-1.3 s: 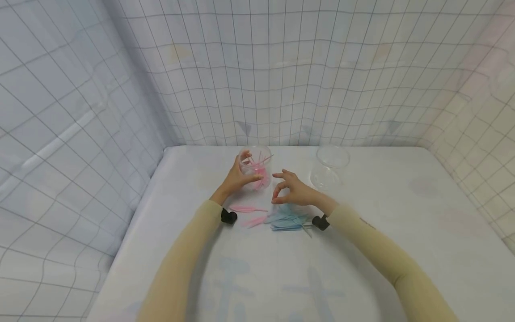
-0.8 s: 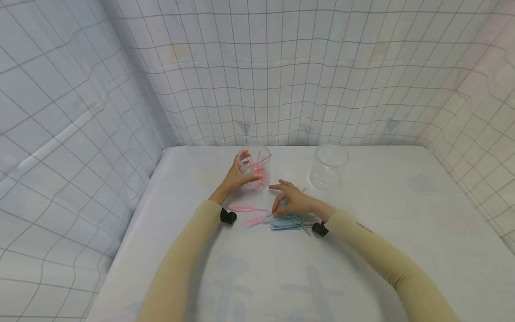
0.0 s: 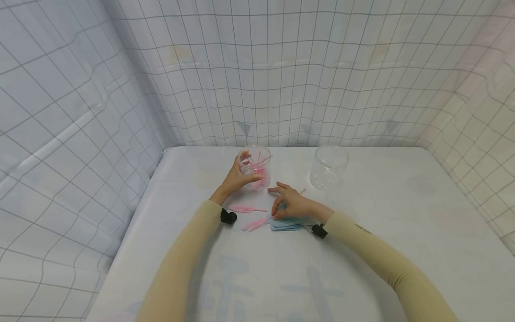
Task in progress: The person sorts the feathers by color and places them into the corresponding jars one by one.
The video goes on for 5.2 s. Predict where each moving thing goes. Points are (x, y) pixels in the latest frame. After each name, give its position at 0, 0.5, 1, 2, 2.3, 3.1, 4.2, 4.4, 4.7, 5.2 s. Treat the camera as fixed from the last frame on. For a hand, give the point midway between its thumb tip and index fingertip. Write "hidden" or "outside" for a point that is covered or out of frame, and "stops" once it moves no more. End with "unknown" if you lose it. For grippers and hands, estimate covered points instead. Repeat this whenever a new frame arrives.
pink feather: (257, 224) (256, 219) (263, 175) (258, 162) (258, 162) (258, 162) hidden hidden hidden hidden
pink feather: (246, 209) (246, 209) (246, 209) (246, 209) (246, 209) (246, 209) (245, 208) (245, 205) (250, 193) (260, 160)
right hand: (266, 217) (266, 214) (274, 176) (262, 166) (261, 190) (257, 210) (257, 210) (259, 204) (266, 193) (276, 159)

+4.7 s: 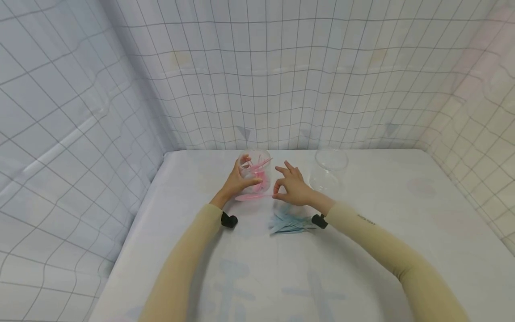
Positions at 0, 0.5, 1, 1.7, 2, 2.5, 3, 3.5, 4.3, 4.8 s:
pink feather: (252, 197) (261, 164) (257, 156) (257, 166) (257, 166) hidden hidden hidden hidden hidden
right hand: (267, 196) (277, 163) (271, 151) (277, 142) (296, 138) (322, 148) (327, 161) (325, 166) (322, 170) (322, 170)

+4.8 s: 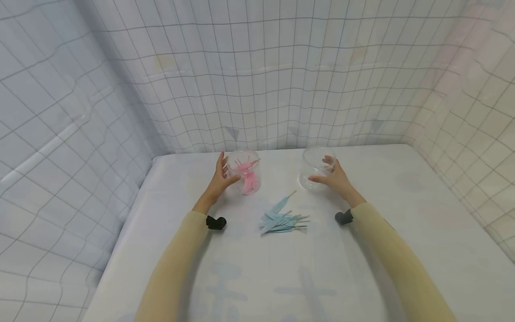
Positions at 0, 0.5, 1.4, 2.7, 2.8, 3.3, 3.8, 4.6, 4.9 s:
light blue feather: hidden hidden hidden (274, 207) (278, 196) (299, 152) (308, 149) (310, 173) (310, 173)
left hand: (224, 164) (225, 154) (275, 214) (279, 190) (283, 179) (291, 134) (296, 133) (288, 172) (285, 185)

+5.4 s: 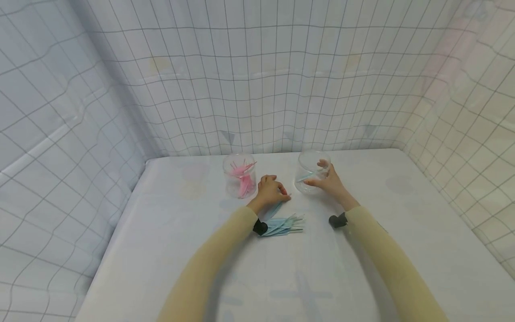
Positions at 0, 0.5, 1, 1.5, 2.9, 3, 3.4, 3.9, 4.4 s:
light blue feather: (274, 209) (273, 209) (276, 189) (297, 153) (307, 174) stops
left hand: (279, 197) (279, 196) (282, 174) (291, 131) (285, 170) (284, 177) (286, 202) (286, 224) (289, 221)

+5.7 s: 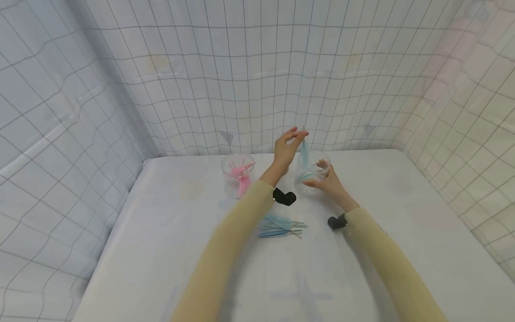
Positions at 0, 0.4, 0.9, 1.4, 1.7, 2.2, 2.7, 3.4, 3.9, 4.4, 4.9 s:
light blue feather: (304, 153) (309, 146) (306, 172) (306, 172) hidden hidden hidden hidden hidden hidden hidden
light blue feather: hidden hidden hidden (280, 228) (280, 228) (281, 228) (281, 227) (297, 173) (305, 150) (306, 174) hidden
left hand: (297, 134) (296, 128) (295, 151) (279, 172) (287, 204) (289, 237) (293, 224) (300, 157) (291, 131) (292, 159) (297, 203)

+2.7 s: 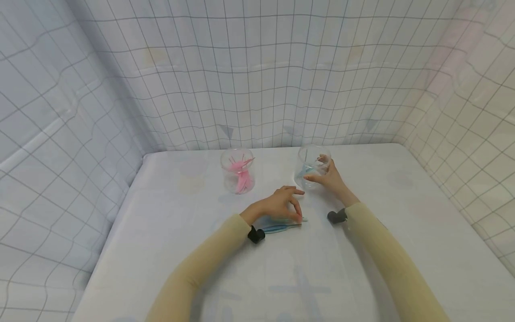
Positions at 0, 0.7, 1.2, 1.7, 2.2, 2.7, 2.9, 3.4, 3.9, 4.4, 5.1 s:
light blue feather: (281, 222) (297, 168) (305, 145) (306, 169) hidden hidden hidden hidden hidden hidden hidden
light blue feather: hidden hidden hidden hidden hidden hidden hidden (282, 221) (282, 210) (293, 158) (304, 155)
left hand: (292, 219) (300, 152) (290, 125) (292, 153) (296, 198) (293, 221) (292, 221) (292, 220) (293, 199) (287, 138) (290, 134)

